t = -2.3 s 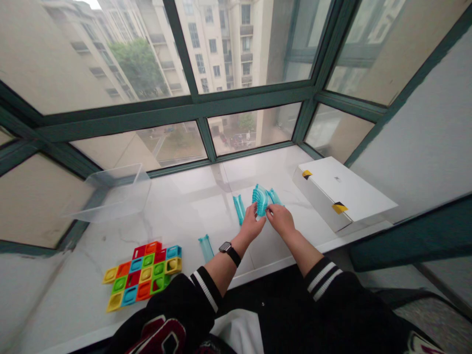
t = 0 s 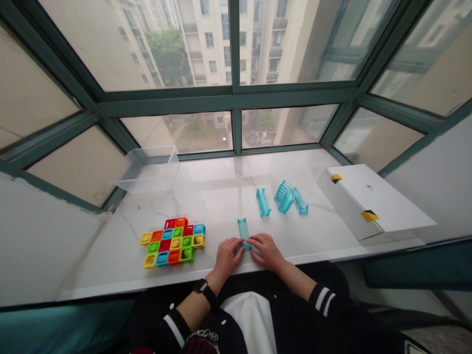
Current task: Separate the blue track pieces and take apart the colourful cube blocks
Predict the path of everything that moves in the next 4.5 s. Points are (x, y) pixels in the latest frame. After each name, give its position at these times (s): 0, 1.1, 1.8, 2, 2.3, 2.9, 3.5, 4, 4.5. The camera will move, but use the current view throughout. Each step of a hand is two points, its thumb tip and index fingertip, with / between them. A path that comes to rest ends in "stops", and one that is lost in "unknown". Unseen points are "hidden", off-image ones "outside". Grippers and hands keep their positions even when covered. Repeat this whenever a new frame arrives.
straight translucent blue track piece: (244, 233) (243, 231) (243, 233) (246, 231) (258, 214) (262, 200) stops
left hand: (244, 248)/(246, 241) (246, 246)/(245, 241) (245, 234)/(245, 243) (246, 231)/(248, 240) (257, 230)/(254, 222) (263, 221)/(264, 208) (264, 223)/(264, 208) (265, 224)/(264, 209) (265, 224)/(260, 208)
right hand: (251, 253)/(245, 242) (254, 249)/(247, 244) (255, 251)/(248, 245) (257, 249)/(250, 242) (267, 229)/(262, 221) (270, 209)/(266, 202) stops

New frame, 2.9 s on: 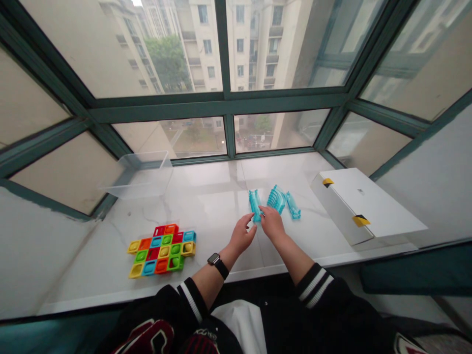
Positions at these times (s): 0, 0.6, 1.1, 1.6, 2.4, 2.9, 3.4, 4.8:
left hand: (255, 227)/(256, 214) (256, 229)/(256, 214) (256, 230)/(256, 215) (257, 230)/(252, 213) (230, 247)/(234, 238) stops
right hand: (262, 215)/(258, 207) (262, 214)/(257, 206) (263, 215)/(257, 207) (263, 217)/(257, 209) (282, 232)/(280, 226) (276, 218)/(280, 215) (276, 217)/(278, 216) (293, 216)/(300, 212)

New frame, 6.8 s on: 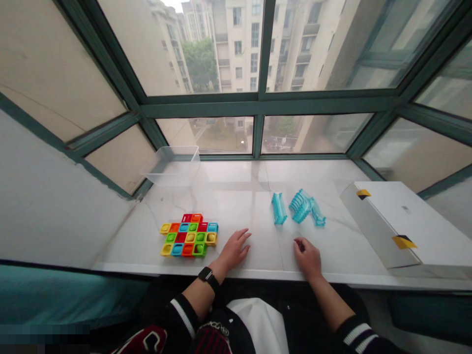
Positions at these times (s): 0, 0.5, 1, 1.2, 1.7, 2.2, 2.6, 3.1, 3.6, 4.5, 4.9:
multicoloured cube block assembly: (189, 236) (189, 236) (214, 238) (228, 240) (238, 245) stops
yellow cube block: (212, 238) (212, 238) (236, 241) (253, 244) (265, 249) (264, 249) (264, 249) (267, 250) (275, 243) (263, 244) (263, 242)
blue cube block: (212, 227) (212, 227) (237, 229) (252, 233) (262, 237) stops
green cube block: (200, 250) (200, 250) (225, 253) (241, 256) (254, 262) stops
left hand: (248, 246)/(253, 235) (190, 233)/(183, 220) (216, 234)/(209, 222) (232, 238)/(224, 224) (242, 243)/(235, 228) (241, 243)/(237, 229) (262, 257)/(263, 239) (263, 261)/(264, 240) (262, 256)/(262, 237) (259, 251)/(257, 235) (261, 250)/(257, 237)
right hand: (296, 243)/(294, 241) (296, 244)/(294, 241) (296, 244)/(294, 242) (295, 244)/(294, 242) (295, 245)/(293, 243) (265, 254)/(265, 244) (267, 254)/(263, 246) (269, 256)/(270, 255) (275, 244)/(281, 245) (262, 247)/(265, 236) (263, 249)/(265, 232)

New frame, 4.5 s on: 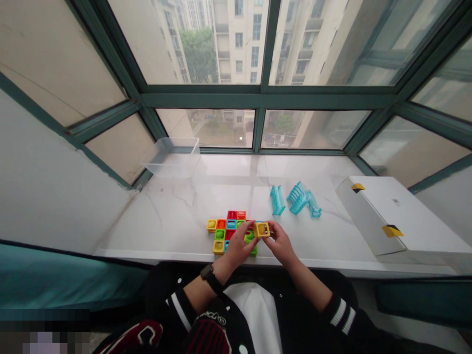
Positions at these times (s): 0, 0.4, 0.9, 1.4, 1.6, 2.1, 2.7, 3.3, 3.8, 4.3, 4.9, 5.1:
yellow cube block: (262, 230) (262, 229) (288, 224) (283, 223) stops
blue cube block: (260, 226) (260, 226) (260, 226) (260, 226) (260, 226) (260, 226) (260, 226) (259, 226) (263, 236) (261, 226) stops
left hand: (258, 238)/(256, 223) (259, 237)/(256, 225) (249, 236)/(252, 227) (246, 238)/(250, 231) (246, 237)/(250, 232) (246, 237)/(250, 233) (247, 238)/(252, 234) (251, 241)/(256, 230) (251, 241)/(256, 230) (250, 233)/(250, 223) (252, 233)/(249, 220) (253, 233)/(251, 219)
right hand: (261, 235)/(263, 225) (261, 236)/(263, 221) (285, 228)/(288, 217) (280, 226)/(281, 217) (279, 227)/(280, 217) (281, 227)/(283, 216) (267, 231)/(261, 222) (261, 231)/(255, 221) (263, 241)/(261, 229) (261, 232)/(264, 220) (258, 233)/(259, 225) (261, 230)/(261, 224)

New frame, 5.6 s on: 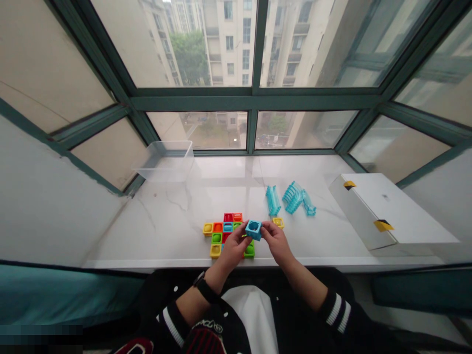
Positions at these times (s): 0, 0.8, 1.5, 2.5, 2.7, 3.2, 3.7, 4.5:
blue cube block: (254, 229) (254, 229) (288, 222) (298, 222) stops
left hand: (252, 237)/(250, 221) (253, 239)/(249, 224) (247, 239)/(248, 226) (248, 243)/(248, 231) stops
right hand: (260, 227)/(258, 227) (253, 239)/(256, 220) (284, 228)/(290, 213) (294, 226)/(300, 216) (294, 226)/(300, 216) (293, 227)/(300, 215) (294, 227)/(300, 216) (276, 226)/(273, 219)

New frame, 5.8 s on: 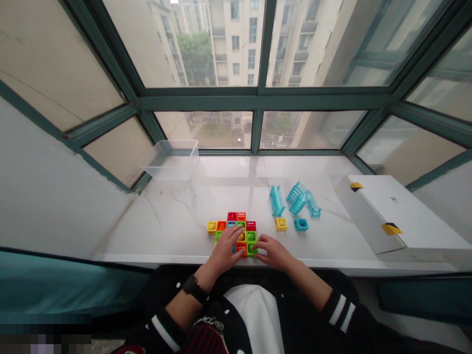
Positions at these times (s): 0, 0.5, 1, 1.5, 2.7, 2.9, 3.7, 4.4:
green cube block: (252, 249) (252, 250) (266, 240) (261, 235) (259, 233) (260, 232) (288, 239) (286, 243)
left hand: (243, 249)/(246, 230) (246, 257)/(252, 238) (243, 255)/(249, 240) (256, 252)/(254, 233) (254, 243)/(254, 229) (255, 241)/(255, 227) (241, 236)/(243, 228) (232, 235)/(233, 228)
right hand: (256, 256)/(252, 251) (258, 258)/(256, 255) (270, 243)/(273, 243) (263, 238)/(266, 238) (260, 239)/(260, 227) (261, 239)/(261, 224) (290, 245)/(287, 233) (288, 249)/(283, 237)

